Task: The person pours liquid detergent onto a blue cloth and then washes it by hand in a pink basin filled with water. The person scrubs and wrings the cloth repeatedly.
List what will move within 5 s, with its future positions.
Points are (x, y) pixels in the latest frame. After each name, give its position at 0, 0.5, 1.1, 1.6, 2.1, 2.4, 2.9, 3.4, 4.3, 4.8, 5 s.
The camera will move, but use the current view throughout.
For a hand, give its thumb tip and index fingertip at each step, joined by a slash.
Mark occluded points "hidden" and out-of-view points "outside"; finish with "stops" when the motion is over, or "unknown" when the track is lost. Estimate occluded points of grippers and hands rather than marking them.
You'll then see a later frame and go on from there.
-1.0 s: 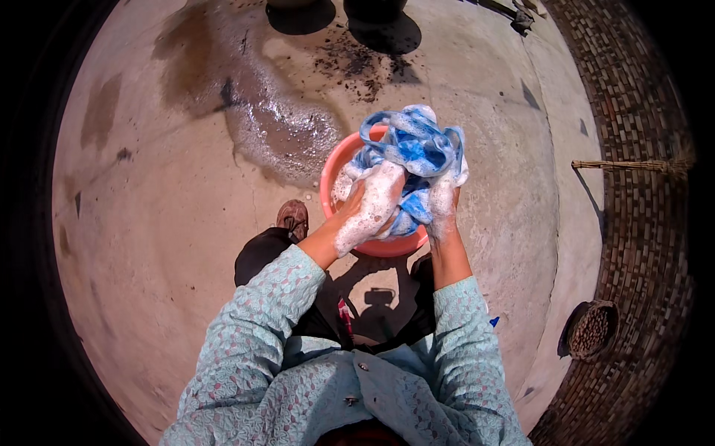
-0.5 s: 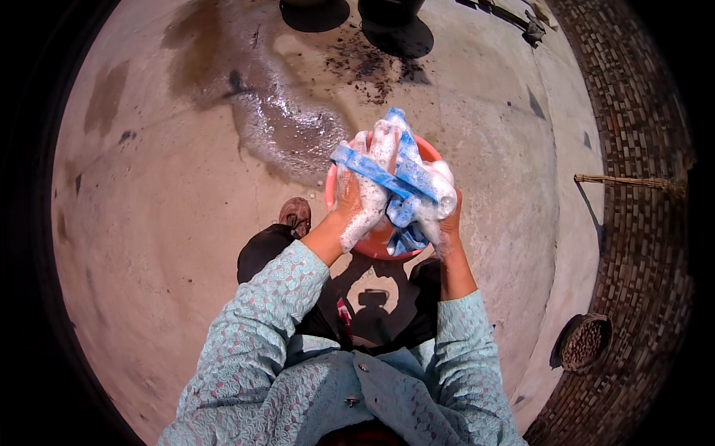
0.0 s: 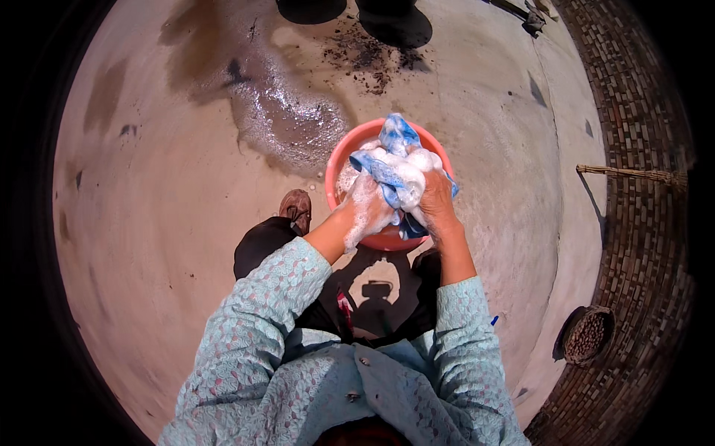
blue and white patterned cloth: (398, 169) (437, 147) (412, 161) (414, 166) (417, 174) (387, 174) (436, 164) (430, 182) (398, 171) (396, 173) (375, 154)
left hand: (402, 200)/(411, 178) (406, 156)/(405, 147) (398, 165)/(405, 146) (399, 160)/(402, 146) (403, 176)/(410, 157) (380, 153)/(385, 144) (391, 157)/(394, 140) (398, 167)/(396, 143) (402, 177)/(410, 159) (389, 150)/(403, 136) (381, 128)/(395, 117)
right hand: (399, 186)/(400, 167) (492, 168)/(472, 149) (420, 160)/(426, 145) (421, 161)/(433, 146) (441, 156)/(439, 145) (385, 180)/(406, 148) (504, 170)/(488, 147) (479, 153)/(457, 136) (395, 178)/(417, 162) (431, 165)/(426, 149) (353, 223)/(385, 164)

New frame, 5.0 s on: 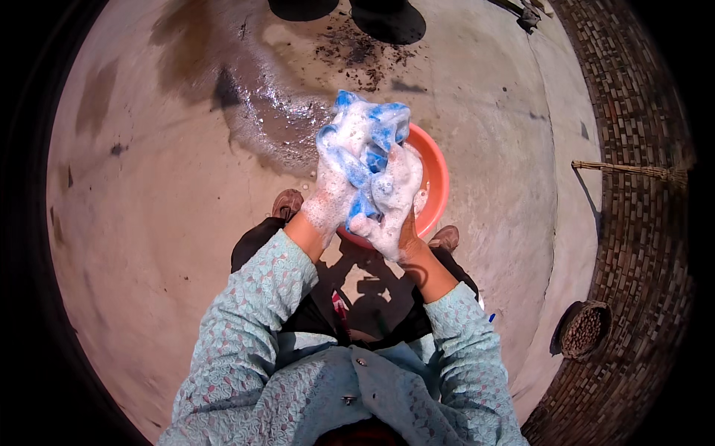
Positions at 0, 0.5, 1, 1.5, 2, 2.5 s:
blue and white patterned cloth: (366, 154) (400, 173) (392, 173) (418, 158) (380, 165) (398, 161)
left hand: (372, 127)/(386, 115) (398, 153)/(403, 138) (400, 169)/(399, 149) (418, 186)/(413, 132) (372, 148)/(379, 135) (413, 174)/(401, 145)
right hand: (345, 226)/(377, 164) (427, 155)/(436, 139) (415, 163)/(423, 145) (470, 161)/(459, 136) (395, 181)/(412, 150) (423, 173)/(418, 157)

